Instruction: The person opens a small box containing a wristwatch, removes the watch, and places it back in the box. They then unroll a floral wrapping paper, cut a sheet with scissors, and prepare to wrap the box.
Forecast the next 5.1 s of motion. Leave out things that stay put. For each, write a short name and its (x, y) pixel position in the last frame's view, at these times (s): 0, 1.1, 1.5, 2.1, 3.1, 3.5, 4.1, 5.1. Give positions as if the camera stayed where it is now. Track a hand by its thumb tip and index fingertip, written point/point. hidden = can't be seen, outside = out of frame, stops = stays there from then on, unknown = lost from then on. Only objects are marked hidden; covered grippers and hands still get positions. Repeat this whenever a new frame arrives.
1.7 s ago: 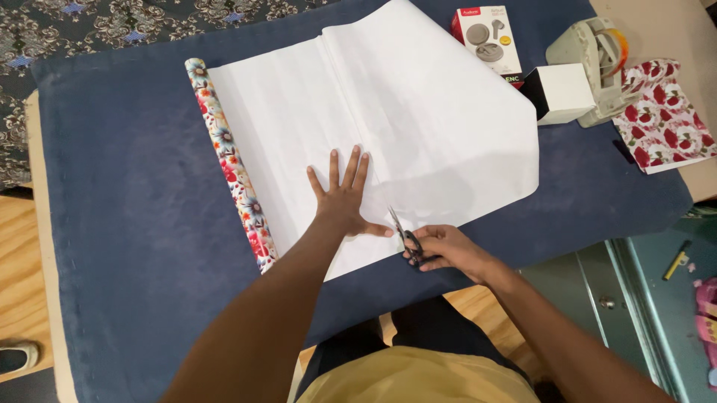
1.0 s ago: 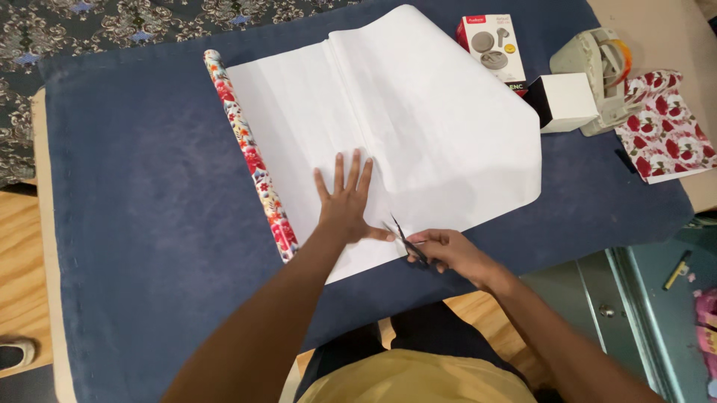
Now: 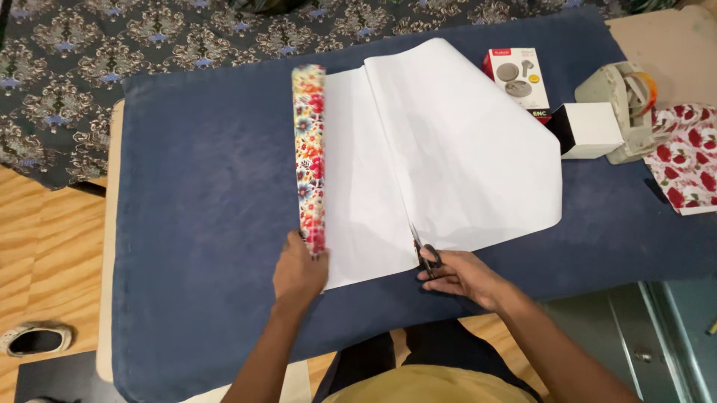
floral wrapping paper roll with unrolled sheet: (398, 162) (392, 157) (389, 152) (387, 146) (380, 138) stops
black-handled scissors: (421, 251) (425, 237) (419, 222) (414, 218) (443, 232) (421, 198) (410, 210) (418, 204)
left hand: (323, 254)/(299, 238) (312, 238)/(297, 224) (310, 237)/(294, 219) (306, 232)/(291, 213) (304, 224)/(288, 206) (304, 220)/(289, 204) (300, 217)/(284, 200) (299, 214)/(287, 204)
right hand: (425, 251)/(423, 264) (426, 234)/(416, 248) (425, 214)/(412, 231) (416, 220)/(409, 227) (454, 228)/(423, 252) (424, 187)/(410, 220) (406, 205)/(403, 230) (426, 195)/(401, 219)

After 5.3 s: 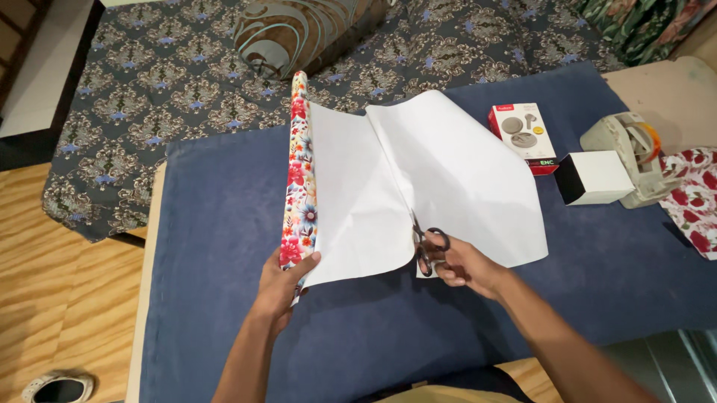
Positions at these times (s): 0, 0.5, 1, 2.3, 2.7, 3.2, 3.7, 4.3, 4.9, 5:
floral wrapping paper roll with unrolled sheet: (392, 182) (386, 183) (385, 184) (387, 168) (386, 164) (383, 166) (383, 168) (381, 170) stops
black-handled scissors: (422, 240) (414, 228) (414, 231) (426, 234) (429, 193) (413, 204) (410, 227) (408, 220) (410, 212) (410, 210)
left hand: (319, 257)/(308, 246) (318, 256)/(306, 243) (318, 253)/(307, 241) (322, 238)/(314, 243) (320, 232)/(315, 236) (315, 232)/(311, 236) (313, 234)/(309, 238) (313, 241)/(309, 241) (315, 246)/(308, 245) (313, 247)/(306, 244)
right hand: (431, 232)/(421, 257) (413, 220)/(418, 252) (408, 226)/(419, 253) (426, 218)/(414, 262) (433, 176)/(414, 218) (409, 188)/(415, 235) (404, 223)/(406, 254) (400, 208)/(400, 240) (401, 202)/(410, 230) (402, 200)/(409, 230)

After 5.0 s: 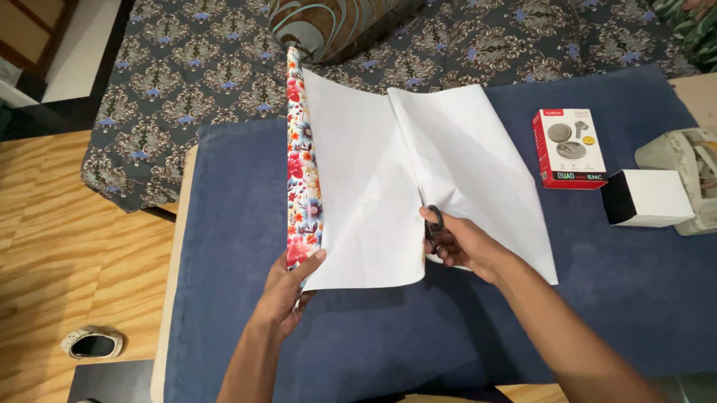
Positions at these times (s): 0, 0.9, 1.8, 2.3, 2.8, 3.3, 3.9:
black-handled scissors: (430, 221) (427, 223) (427, 209) (425, 193) (425, 193) (426, 203) (451, 191)
right hand: (422, 210)/(427, 241) (418, 221)/(432, 247) (421, 192)/(421, 238) (417, 184)/(422, 222) (415, 184)/(421, 220) (415, 200)/(433, 227) (448, 178)/(432, 220)

